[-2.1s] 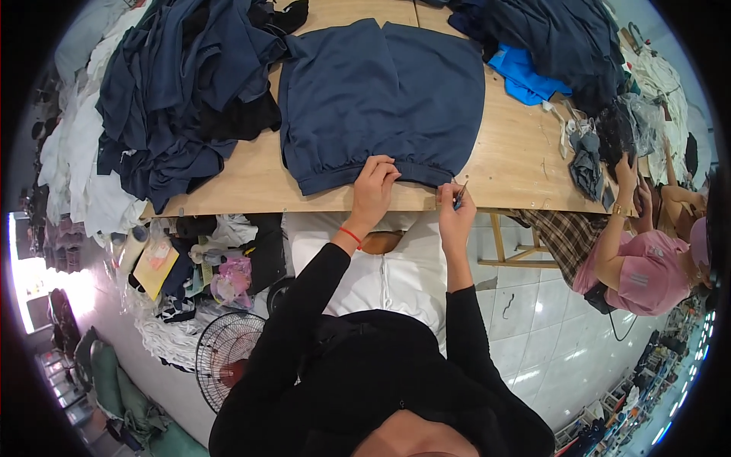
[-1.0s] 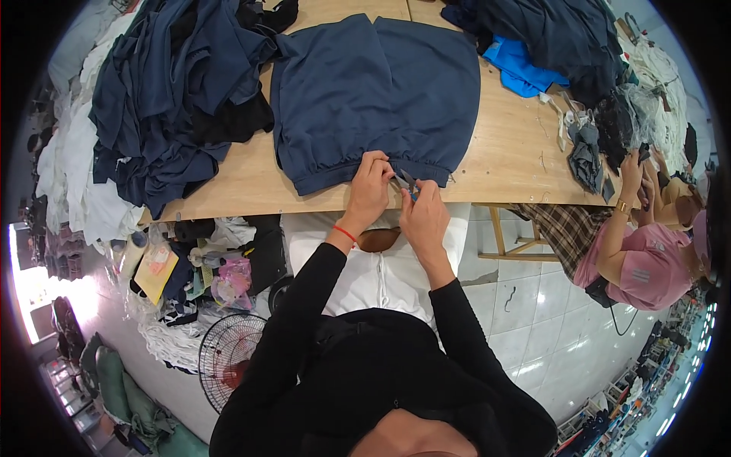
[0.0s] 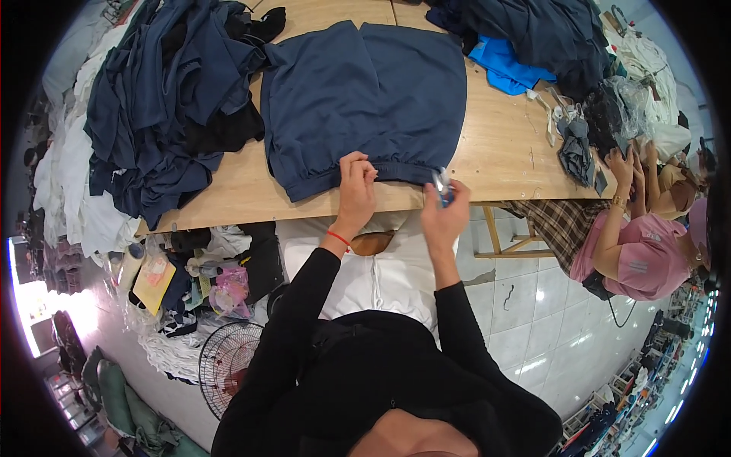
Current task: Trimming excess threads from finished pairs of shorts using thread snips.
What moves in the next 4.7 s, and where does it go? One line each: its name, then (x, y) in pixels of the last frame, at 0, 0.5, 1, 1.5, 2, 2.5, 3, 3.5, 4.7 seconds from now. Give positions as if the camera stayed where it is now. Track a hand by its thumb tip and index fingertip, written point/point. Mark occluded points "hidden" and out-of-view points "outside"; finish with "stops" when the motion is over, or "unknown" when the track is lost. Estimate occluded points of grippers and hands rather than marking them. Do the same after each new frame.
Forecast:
blue thread snips: (443, 187) (472, 204) (436, 187) (459, 196) (531, 256) (553, 263) (556, 276) stops
left hand: (371, 168)/(372, 169) (360, 164)/(360, 156) (355, 164)/(352, 155) (355, 165)/(355, 154) (369, 170)/(367, 159) (366, 170)/(365, 159) (368, 170)/(366, 161) (369, 170)/(367, 161) (373, 173)/(373, 164)
right hand: (431, 184)/(448, 181) (471, 202)/(475, 197) (429, 191)/(437, 180) (451, 205)/(458, 196) (528, 243)/(524, 245) (564, 264)/(552, 256) (566, 277)/(559, 267) stops

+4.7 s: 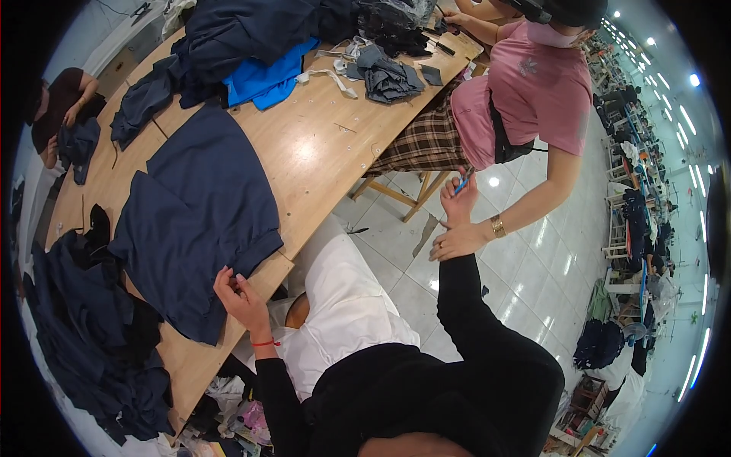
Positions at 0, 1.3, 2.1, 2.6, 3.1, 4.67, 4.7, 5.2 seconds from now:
navy blue shorts: (199, 224) (199, 224) (199, 224) (199, 224) (199, 224) (197, 217) (198, 219) (248, 294)
blue thread snips: (464, 182) (292, 156) stops
left hand: (238, 277)/(231, 270) (220, 331)/(198, 321) (219, 330)/(199, 322) (220, 331)/(199, 323) (214, 338)/(188, 339) (193, 301)/(189, 290) (190, 297)/(188, 284) (165, 402)/(189, 410)
right hand: (474, 173)/(462, 166) (307, 170)/(308, 143) (296, 205)/(289, 189) (298, 208)/(289, 191) (299, 215)/(297, 197) (262, 215)/(255, 212) (261, 207)/(251, 206) (314, 178)/(290, 174)

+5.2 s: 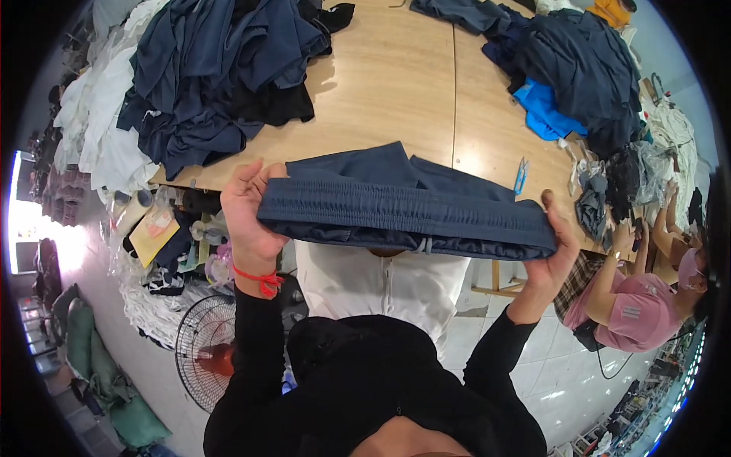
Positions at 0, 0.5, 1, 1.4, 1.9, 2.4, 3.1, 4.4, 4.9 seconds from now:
navy blue shorts: (402, 200) (405, 220) (401, 210) (399, 218) (400, 197) (398, 170) (390, 184) stops
blue thread snips: (521, 176) (521, 176) (521, 176) (521, 176) (521, 176) (521, 176) (508, 182) (447, 253) (449, 277)
left hand: (252, 159)/(262, 192) (245, 162)/(266, 190) (316, 212)/(310, 193) (381, 249)/(380, 237) (406, 114)/(406, 103) (378, 224)/(368, 216) (409, 246)/(417, 223) (413, 256)/(413, 240) (407, 262)/(418, 231)
right hand: (554, 215)/(545, 195) (554, 239)/(548, 216) (526, 217)/(526, 213) (444, 210)/(446, 175) (541, 215)/(537, 210) (511, 206)/(517, 204) (498, 192)/(506, 202) (435, 236)/(438, 231) (418, 251)/(423, 232)

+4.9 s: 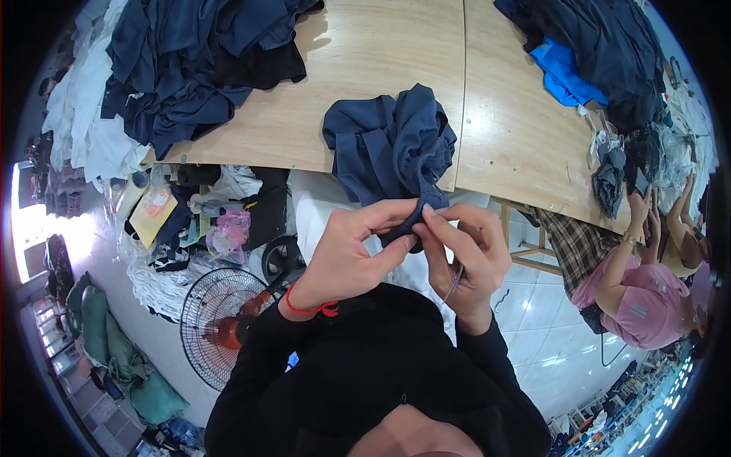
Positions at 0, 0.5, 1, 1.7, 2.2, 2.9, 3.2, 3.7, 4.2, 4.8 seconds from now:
navy blue shorts: (392, 152) (391, 152) (393, 152) (392, 150) (391, 150) (392, 147) (391, 148) (391, 148) (393, 145) (411, 142)
blue thread snips: (456, 278) (458, 250) (469, 225) (442, 216) (450, 217) (450, 213) (444, 216) (437, 218) (451, 252) (480, 252)
left hand: (410, 242)/(423, 206) (408, 238)/(421, 200) (406, 233)/(412, 196) (406, 235)/(413, 196) (405, 233)/(412, 195) (408, 234)/(417, 195) (405, 233)/(412, 195) (409, 235)/(416, 197) (414, 237)/(422, 197) (403, 226)/(411, 190)
right hand: (423, 229)/(429, 211) (429, 225)/(443, 196) (447, 233)/(476, 201) (421, 227)/(455, 220) (429, 224)/(462, 220) (426, 226)/(459, 221) (424, 226)/(456, 222) (421, 228)/(454, 222) (409, 232)/(432, 203) (410, 222)/(418, 206)

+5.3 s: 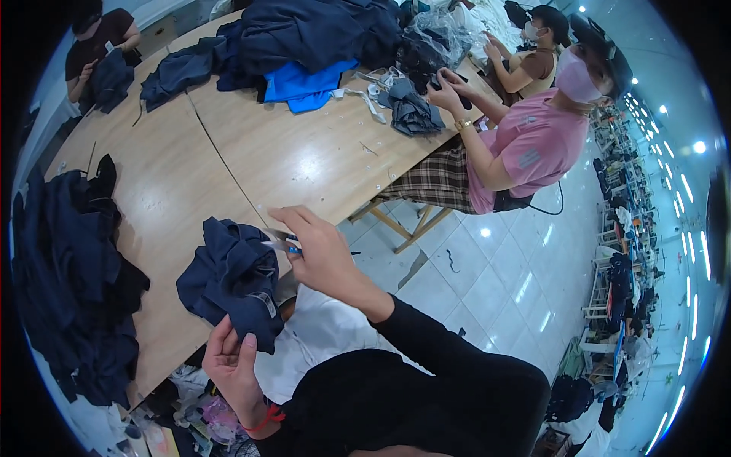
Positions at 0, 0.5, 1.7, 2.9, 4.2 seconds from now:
navy blue shorts: (234, 278) (232, 287) (220, 313) (224, 318) (194, 329)
blue thread snips: (284, 244) (272, 320) (305, 297) (286, 290) (315, 242)
left hand: (250, 336)/(231, 314) (212, 338)/(221, 350) (263, 338)/(258, 331) (260, 336)/(253, 320) (188, 341)/(180, 330)
right hand: (279, 246)/(277, 232) (263, 336)/(265, 326) (272, 300)/(264, 290) (260, 297)/(249, 286) (315, 216)/(298, 210)

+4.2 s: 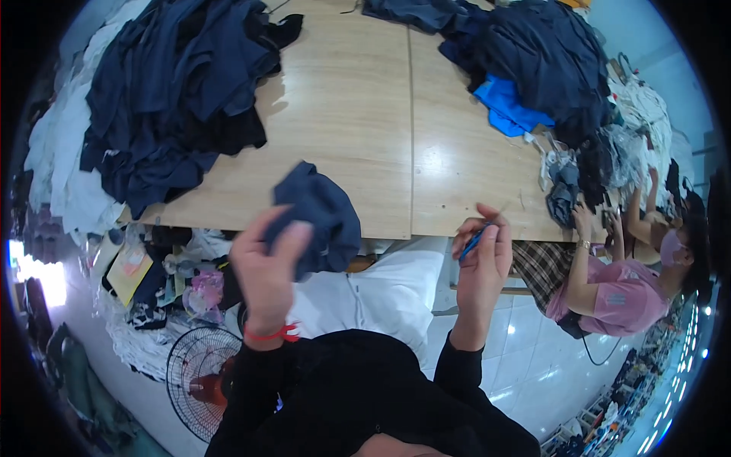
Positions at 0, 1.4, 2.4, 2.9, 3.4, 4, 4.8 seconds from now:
navy blue shorts: (316, 219) (345, 233) (337, 230) (346, 241) (347, 238) (357, 243) (373, 264)
blue thread snips: (474, 240) (412, 259) (405, 286) (418, 267) (422, 269) (463, 248) (452, 257)
left hand: (301, 225)/(298, 208) (368, 272)/(371, 257) (378, 278)/(370, 268) (350, 259)/(354, 246) (365, 265)/(369, 258) (362, 266)/(368, 259) (361, 277)/(365, 261)
right hand: (493, 223)/(480, 206) (395, 263)/(414, 248) (376, 270)/(375, 252) (384, 255)/(388, 245) (393, 258)/(400, 253) (434, 230)/(423, 212) (423, 255)/(424, 265)

